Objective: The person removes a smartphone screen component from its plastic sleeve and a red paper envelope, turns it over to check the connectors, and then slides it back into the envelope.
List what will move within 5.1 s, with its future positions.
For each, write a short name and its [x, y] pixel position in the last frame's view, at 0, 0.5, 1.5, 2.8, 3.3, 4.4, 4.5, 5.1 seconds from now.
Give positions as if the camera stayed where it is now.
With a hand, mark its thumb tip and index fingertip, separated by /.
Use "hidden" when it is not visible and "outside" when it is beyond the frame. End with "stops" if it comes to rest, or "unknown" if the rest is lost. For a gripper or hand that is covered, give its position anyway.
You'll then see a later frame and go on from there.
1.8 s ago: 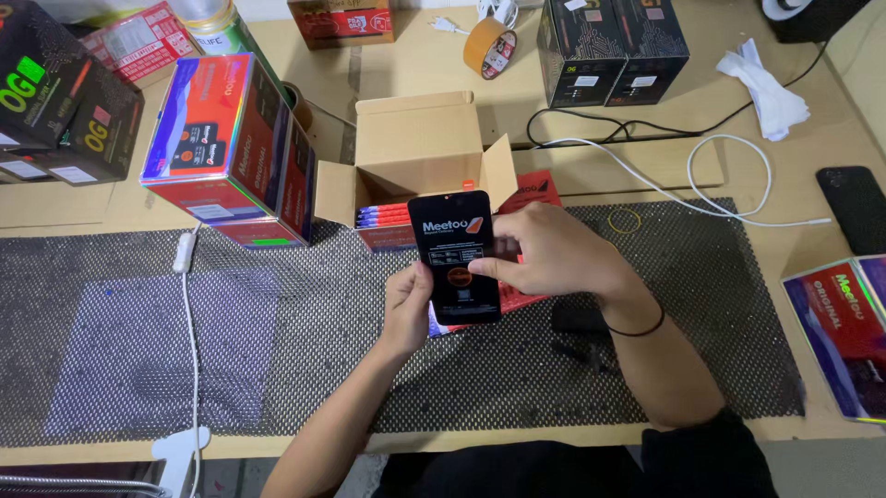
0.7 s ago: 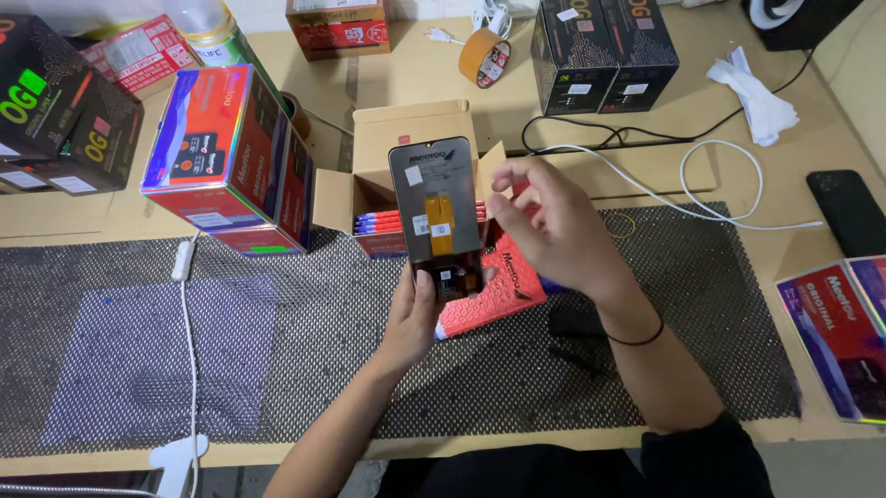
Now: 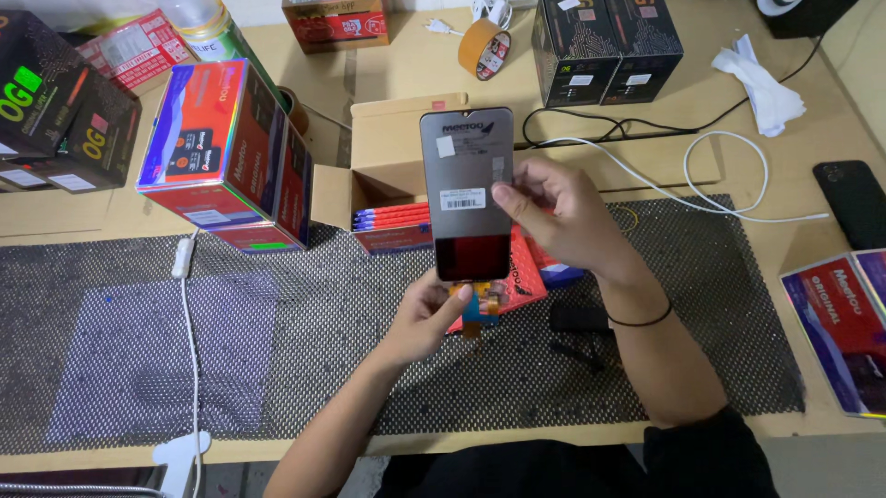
phone screen with orange flex cable: [468, 195] [470, 179] [456, 182] [541, 124] [542, 124] [450, 232] [449, 235] [448, 275]
left hand: [477, 286]/[485, 268] [463, 274]/[470, 279] [459, 273]/[451, 272] [521, 348]/[522, 340] [517, 343]/[520, 339] [456, 270]/[450, 251] [456, 273]/[450, 254] [440, 263]/[446, 270]
right hand: [489, 189]/[489, 194] [492, 168]/[484, 172] [477, 175]/[470, 176] [568, 116]/[557, 110] [569, 114]/[559, 111] [480, 241]/[478, 227] [483, 248]/[484, 233] [477, 273]/[488, 267]

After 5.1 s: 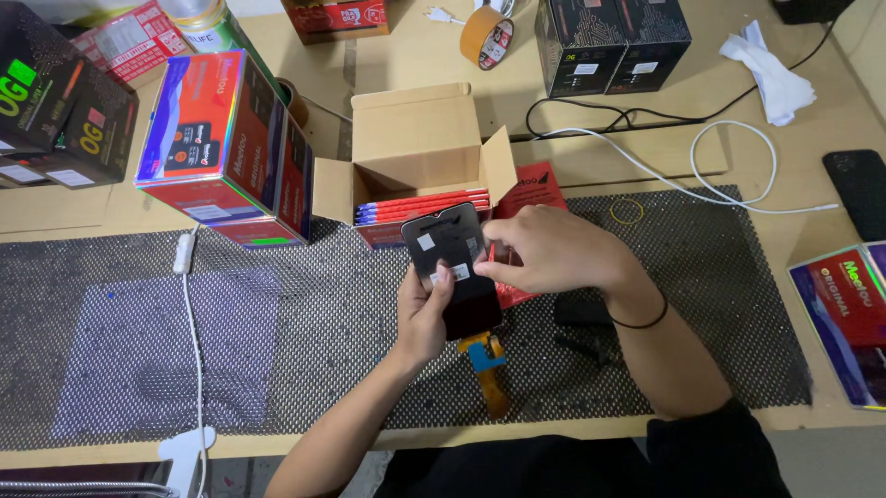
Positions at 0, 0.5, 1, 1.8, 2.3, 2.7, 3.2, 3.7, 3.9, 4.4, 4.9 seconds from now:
phone screen with orange flex cable: [453, 271] [459, 264] [453, 246] [466, 248] [462, 242] [458, 238] [454, 236] [455, 236] [453, 235] [457, 237] [449, 235]
black handheld barcode scanner: [583, 313] [583, 313] [583, 310] [583, 306] [591, 312] [590, 315] [596, 303] [586, 289] [587, 283] [620, 272] [628, 335]
left hand: [444, 259]/[451, 266] [452, 282]/[452, 247] [466, 276]/[449, 245] [477, 278]/[464, 244] [475, 269]/[463, 238] [471, 265]/[457, 233] [468, 262]/[453, 233] [468, 263]/[452, 238] [467, 263]/[451, 237] [469, 265]/[453, 237] [460, 264]/[446, 233]
right hand: [483, 268]/[493, 262] [491, 273]/[500, 266] [527, 288]/[522, 236] [574, 312]/[586, 298] [589, 337]/[592, 299] [594, 345]/[583, 298] [594, 312]/[581, 293] [600, 289]/[581, 270] [595, 299]/[585, 269] [607, 283]/[622, 253] [630, 355]/[643, 327]

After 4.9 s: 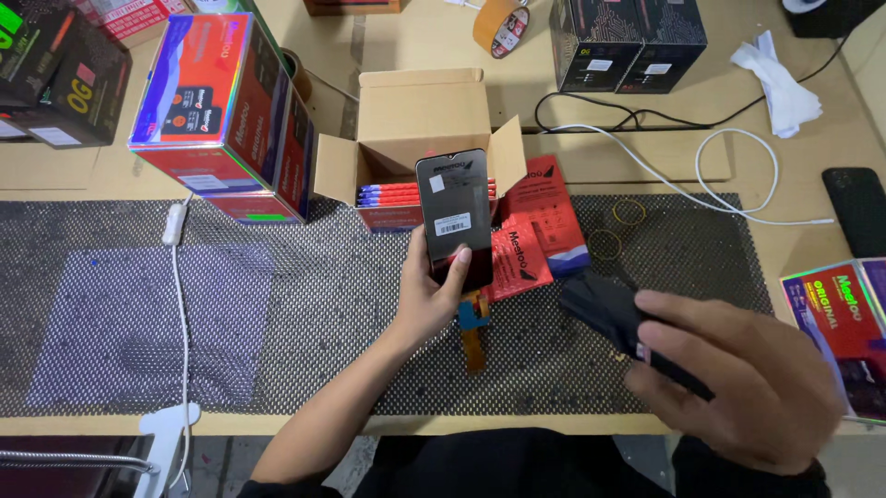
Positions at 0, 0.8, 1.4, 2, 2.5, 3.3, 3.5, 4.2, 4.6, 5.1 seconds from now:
phone screen with orange flex cable: [455, 221] [460, 222] [461, 223] [459, 223] [459, 223] [477, 232] [492, 244] [582, 271] [617, 227] [603, 227]
red Meetoo bubble envelope: [512, 260] [512, 260] [512, 260] [512, 260] [512, 260] [512, 260] [512, 260] [512, 260] [502, 263] [490, 270]
black handheld barcode scanner: [634, 332] [614, 340] [688, 312] [577, 277] [581, 307] [588, 323] [585, 320] [620, 309] stops
left hand: [465, 251]/[452, 219] [470, 253]/[456, 221] [471, 254]/[456, 223] [471, 253]/[456, 222] [469, 253]/[457, 223] [479, 262]/[469, 229] [488, 273]/[482, 235] [480, 273]/[498, 247] [524, 317]/[497, 236] [509, 314]/[490, 228]
right hand: [636, 352]/[654, 324] [616, 403]/[625, 376] [658, 335]/[684, 298] [572, 322]/[584, 284] [565, 343]/[579, 320] [588, 340]/[577, 316] [579, 330]/[585, 287] [620, 242]/[627, 209] [676, 205]/[674, 198] [669, 211]/[671, 198]

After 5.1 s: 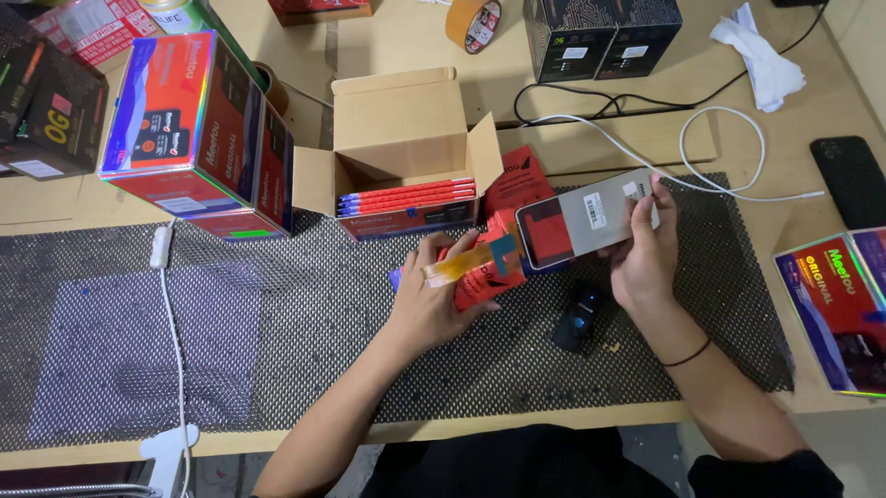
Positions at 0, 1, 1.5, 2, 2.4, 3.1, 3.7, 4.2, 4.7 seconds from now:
phone screen with orange flex cable: [587, 219] [542, 240] hidden hidden hidden hidden hidden hidden hidden
red Meetoo bubble envelope: [468, 274] [457, 275] [463, 273] [485, 268] [440, 180] [443, 186] hidden hidden hidden
red Meetoo bubble envelope: [518, 187] [518, 187] [518, 187] [518, 187] [518, 187] [518, 187] [528, 214] [599, 162] [492, 293]
left hand: [496, 314]/[470, 230] [501, 311]/[468, 228] [499, 312]/[474, 232] [455, 272]/[463, 255] [371, 207]/[380, 185] [406, 186]/[410, 168] [473, 279]/[481, 273] [466, 279]/[475, 264] [523, 339]/[450, 222]
right hand: [651, 198]/[653, 184] [575, 244]/[582, 214] [515, 299]/[512, 252] [547, 276]/[543, 241] [603, 236]/[605, 210] [587, 224]/[587, 208] [558, 225]/[566, 203] [626, 200]/[621, 185] [497, 359]/[502, 327]

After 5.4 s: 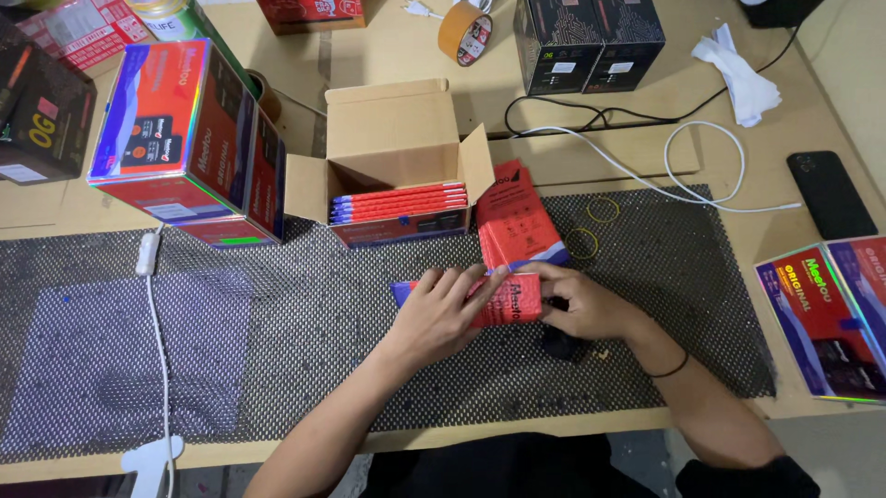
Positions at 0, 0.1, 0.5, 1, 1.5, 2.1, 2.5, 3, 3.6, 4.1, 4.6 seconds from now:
red Meetoo bubble envelope: [471, 297] [467, 291] [452, 278] [462, 293] stops
phone screen with orange flex cable: hidden [538, 275] [587, 219] [518, 287] [522, 284] [527, 283] [484, 244] [442, 218] [452, 224] stops
clear printed protective film: hidden hidden [587, 219] [518, 287] [522, 284] [529, 283] [494, 283] [523, 293] [521, 295] stops
left hand: [480, 325]/[501, 271] [481, 324]/[497, 265] [479, 320]/[479, 247] [507, 336]/[503, 285] [510, 340]/[511, 284] [496, 332]/[510, 285] [493, 302]/[473, 250] [467, 283]/[430, 223] [469, 293]/[435, 232] [458, 294]/[432, 232] [460, 295]/[433, 234]
right hand: [530, 308]/[522, 303] [539, 294]/[537, 296] [655, 195]/[635, 200] [559, 242]/[558, 239] [579, 241]/[585, 230] [588, 244]/[592, 239] [534, 305]/[529, 306] [603, 284]/[602, 285] [604, 280]/[603, 278] [600, 280]/[598, 278] [597, 282]/[596, 279]

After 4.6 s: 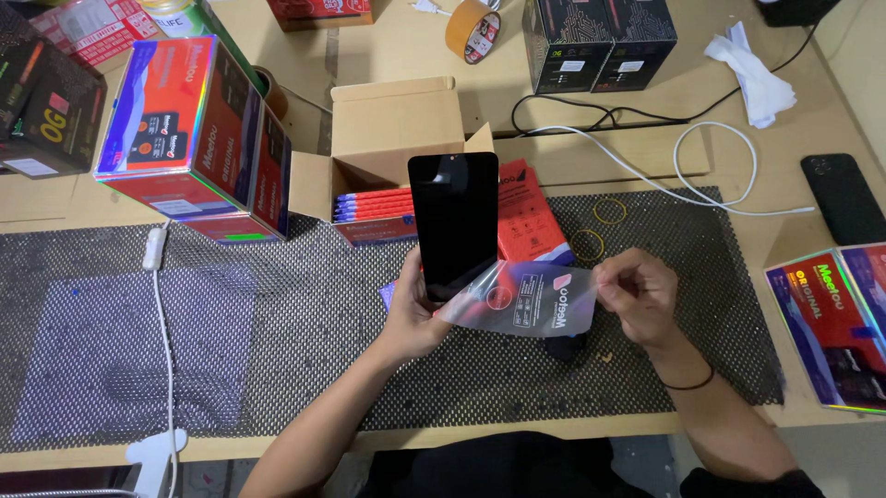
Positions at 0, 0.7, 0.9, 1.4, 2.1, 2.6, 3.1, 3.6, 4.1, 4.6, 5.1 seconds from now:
phone screen with orange flex cable: [457, 225] [452, 210] [445, 210] [456, 222] [485, 235] [463, 221] [463, 219] [508, 255] [511, 281] [501, 267] [448, 216]
clear printed protective film: [519, 297] [458, 315] [425, 326] [427, 342] [491, 261] [463, 221] [463, 219] [508, 255] [511, 281] hidden hidden
left hand: [463, 295]/[438, 233] [461, 284]/[443, 224] [452, 278]/[440, 225] [462, 292]/[449, 235] [477, 303]/[471, 253] [462, 286]/[449, 238] [463, 281]/[446, 223] [483, 310]/[483, 257] [471, 331]/[487, 276] [457, 298]/[495, 281] [448, 268]/[452, 248]
right hand: [603, 283]/[602, 280] [481, 392]/[477, 374] [408, 410]/[405, 393] [416, 444]/[415, 425] [544, 220]/[543, 228] [565, 197]/[561, 196] [519, 291]/[475, 277] [581, 200]/[536, 144] [559, 225]/[543, 216] [510, 248]/[518, 220] [455, 235]/[452, 223]

